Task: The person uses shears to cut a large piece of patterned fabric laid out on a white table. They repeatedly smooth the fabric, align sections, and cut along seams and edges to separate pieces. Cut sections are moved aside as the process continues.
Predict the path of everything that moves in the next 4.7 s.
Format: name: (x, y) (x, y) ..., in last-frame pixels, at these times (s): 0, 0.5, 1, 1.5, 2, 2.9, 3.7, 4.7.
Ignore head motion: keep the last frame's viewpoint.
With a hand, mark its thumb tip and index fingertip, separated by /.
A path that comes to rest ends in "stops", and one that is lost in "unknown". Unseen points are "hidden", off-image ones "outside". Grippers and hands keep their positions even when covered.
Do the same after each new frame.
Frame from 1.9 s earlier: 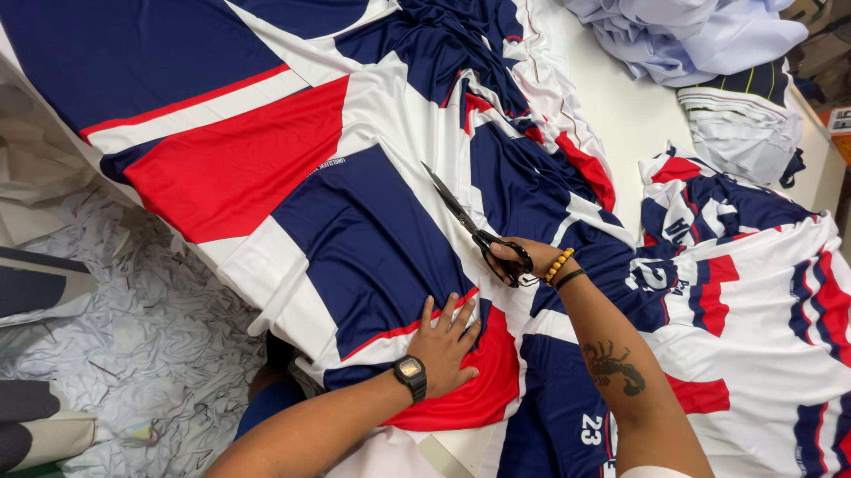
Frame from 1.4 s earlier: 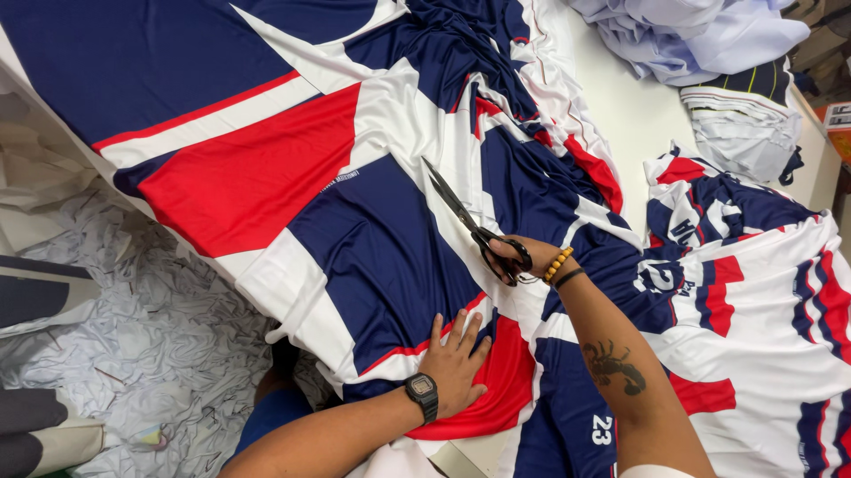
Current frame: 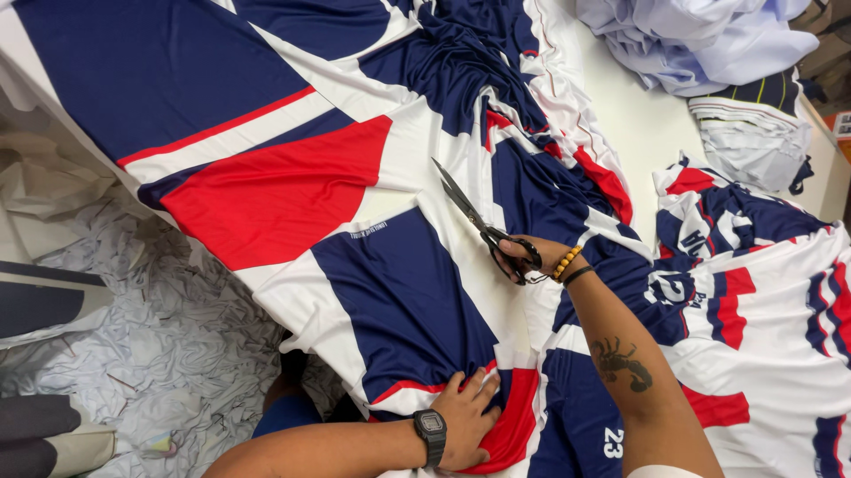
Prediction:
black tailor's shears: (487, 231) (480, 223) (473, 241) (480, 250) (469, 226) (426, 197) (370, 146) (349, 172)
navy, red and white fabric strip: (277, 193) (275, 210) (278, 236) (296, 257) (292, 261) (299, 247) (276, 194) (281, 247)
left hand: (486, 458)/(497, 407) outside/(512, 442) (444, 293)/(432, 245) (443, 331)/(426, 280) (441, 343)/(426, 289) (431, 338)/(414, 286) (226, 180)/(154, 114) (235, 247)/(166, 169)
right hand: (501, 242)/(502, 262) (495, 234)/(500, 255) (488, 256)/(493, 274) (491, 268)/(502, 279) (485, 248)/(500, 255) (438, 220)/(455, 227) (380, 155)/(400, 178) (362, 186)/(384, 206)

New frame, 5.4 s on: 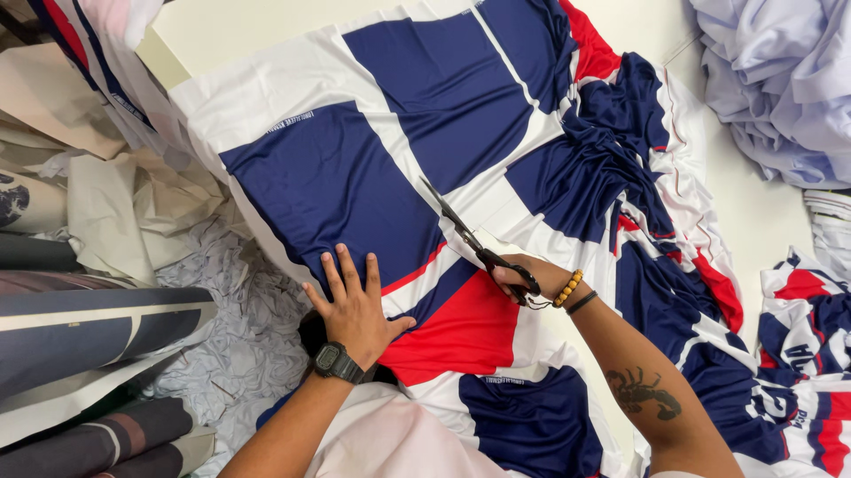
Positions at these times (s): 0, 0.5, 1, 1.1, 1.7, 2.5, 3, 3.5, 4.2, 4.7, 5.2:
black tailor's shears: (480, 250) (465, 239) (455, 220) (454, 218) (444, 189) (417, 141) (393, 89) (635, 272) outside (811, 444) (671, 60)
navy, red and white fabric strip: (439, 319) (438, 318) (444, 315) (445, 312) (446, 304) (432, 303) (437, 309) (458, 264) (492, 321) (553, 383) (531, 377)
left hand: (411, 322)/(368, 252) (411, 327)/(375, 256) (370, 231)/(315, 165) (369, 230)/(314, 163) (377, 239)/(322, 174) (380, 247)/(330, 182) (391, 252)/(346, 185) (470, 297)/(475, 250) (597, 315)/(599, 304) (481, 399)/(474, 356) (341, 456)/(378, 447)
right hand: (493, 269)/(502, 285) (472, 257)/(490, 274) (458, 237)/(475, 258) (461, 231)/(474, 255) (455, 198)/(462, 226) (430, 144)/(441, 178) (399, 108)/(422, 131) (587, 305)/(608, 304) (574, 464)/(603, 465) (776, 373)/(749, 321) unknown

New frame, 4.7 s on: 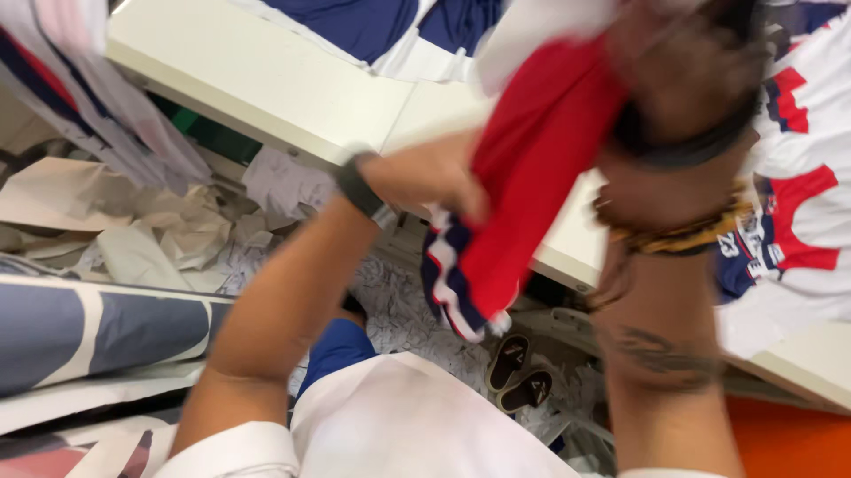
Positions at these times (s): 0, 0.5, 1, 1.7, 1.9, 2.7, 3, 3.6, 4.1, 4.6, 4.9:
black tailor's shears: (705, 80) outside outside (460, 101) (463, 143) (551, 174) (534, 123) (442, 154) (687, 223) (664, 261) (644, 323)
large navy, red and white printed fabric sheet: (459, 29) (459, 29) (459, 29) (459, 29) (459, 29) outside outside (632, 43) (619, 52) (610, 85) (541, 168)
navy, red and white fabric strip: (525, 173) (535, 229) outside (99, 29) (131, 67) (131, 67) (131, 67) hidden hidden hidden hidden
left hand: (478, 218)/(462, 195) (402, 358)/(433, 347) (108, 27)/(116, 26) (111, 60)/(58, 11) (348, 73)/(346, 52) (308, 140)/(288, 105) (271, 120)/(269, 101) (351, 121)/(347, 91) (346, 135)/(336, 100) (370, 157)/(364, 149) (424, 197)/(425, 185)

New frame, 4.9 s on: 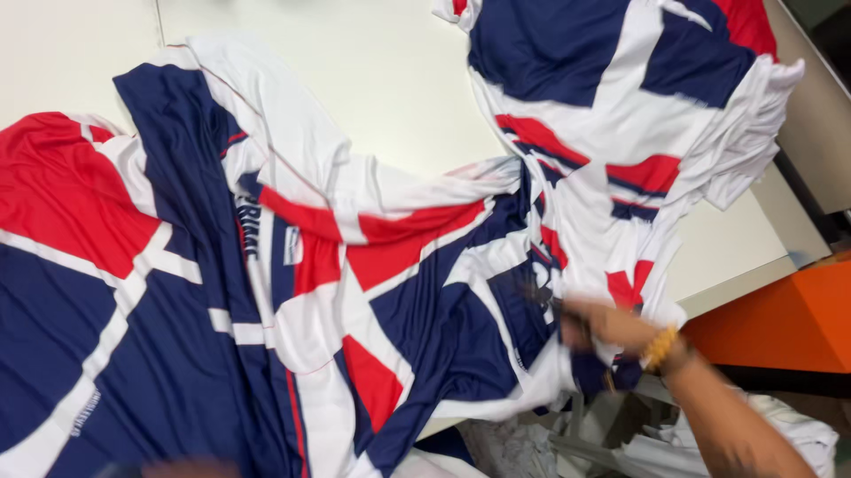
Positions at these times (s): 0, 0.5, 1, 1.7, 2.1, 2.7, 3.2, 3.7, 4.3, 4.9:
black tailor's shears: (565, 312) (517, 258) (465, 199) (350, 218) (371, 255) (413, 457) outside outside outside (363, 457)
large navy, red and white printed fabric sheet: (366, 285) (317, 155) (334, 97) (364, 115) (335, 167) (337, 236) (330, 266) (317, 271) (320, 273) (294, 281)
left hand: (280, 375)/(271, 363) (145, 359)/(140, 336) (137, 315)/(116, 280) (232, 333)/(214, 333) (154, 420)/(111, 416) (281, 419)/(281, 418) (285, 456)/outside (281, 465)/(280, 448) outside/(340, 466) outside
right hand: (589, 337)/(562, 338) (584, 271)/(575, 264) (447, 223)/(457, 209) (364, 242)/(373, 232) (375, 295)/(386, 276) outside outside outside outside outside

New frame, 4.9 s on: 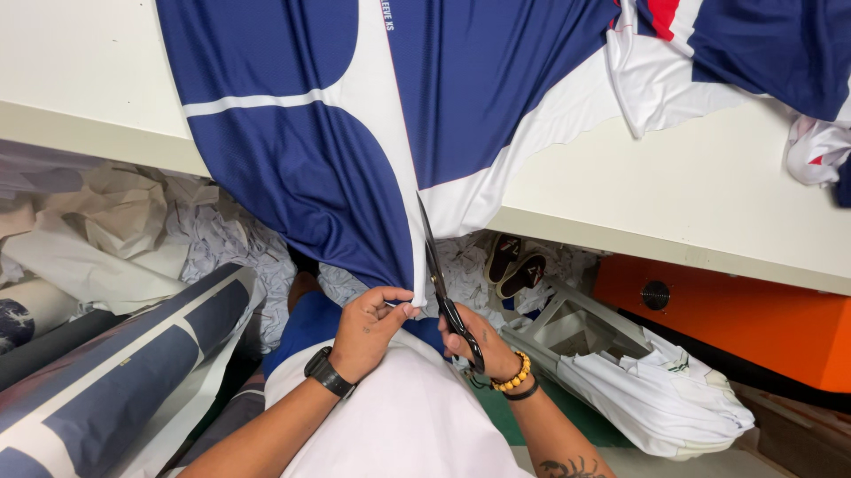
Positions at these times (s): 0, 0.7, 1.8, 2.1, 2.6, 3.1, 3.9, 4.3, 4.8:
black tailor's shears: (441, 289) (438, 260) (417, 207) (413, 186) (415, 153) (411, 115) (405, 60) (406, 37) (404, 6)
large navy, red and white printed fabric sheet: (545, 73) (553, 56) (539, 5) outside stops
left hand: (410, 305)/(412, 296) (403, 313)/(411, 302) (365, 336)/(381, 325) (353, 350)/(375, 337) (339, 359)/(363, 350) (326, 351)/(347, 342) (317, 350)/(337, 335) (314, 347)/(335, 334) (321, 339)/(332, 328)
right hand: (451, 343)/(445, 333) (436, 302)/(442, 306) (430, 240)/(418, 261) (413, 211)/(411, 236) (419, 168)/(414, 197) (414, 122)/(413, 158) (426, 56)/(409, 106) (425, 28)/(413, 85) outside/(414, 44)

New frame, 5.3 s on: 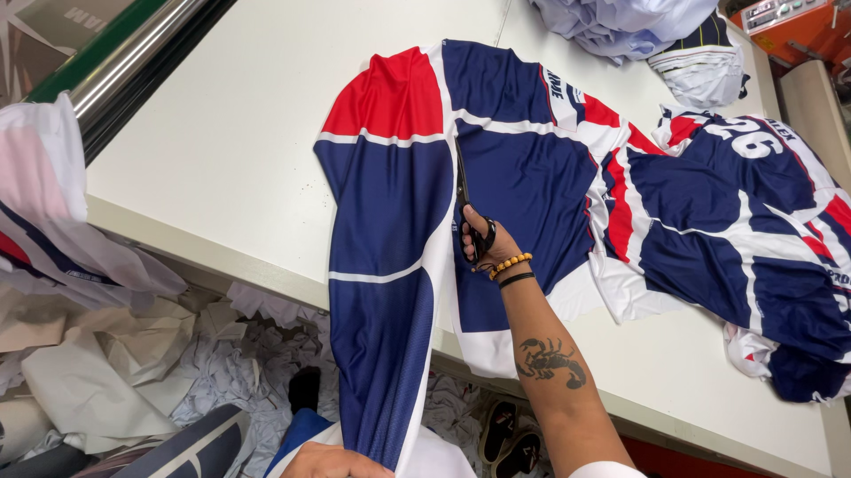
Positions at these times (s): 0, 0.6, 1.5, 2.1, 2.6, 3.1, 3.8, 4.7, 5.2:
black tailor's shears: (465, 206) (468, 211) (737, 404) (603, 346) (607, 358) (612, 346) (588, 366) (496, 420) (493, 378)
large navy, red and white printed fabric sheet: (594, 193) (594, 193) (635, 261) (605, 231) (598, 233) (588, 238) (584, 261) (575, 262) (556, 268)
left hand: (362, 467)/(373, 461) (299, 387)/(305, 367) (244, 284)/(241, 239) (400, 183)/(379, 197) (387, 138)/(382, 139) (362, 89)/(351, 80) (479, 144)/(462, 75) (365, 288)/(326, 238) (363, 239)/(323, 192)
right hand: (469, 202)/(466, 229) (473, 210)/(471, 232) (700, 420)/(718, 426) (583, 356)/(605, 362) (585, 362)/(607, 371) (586, 358)/(612, 369) (570, 368)/(595, 370) (499, 455)/(490, 467) (493, 406)/(495, 427)

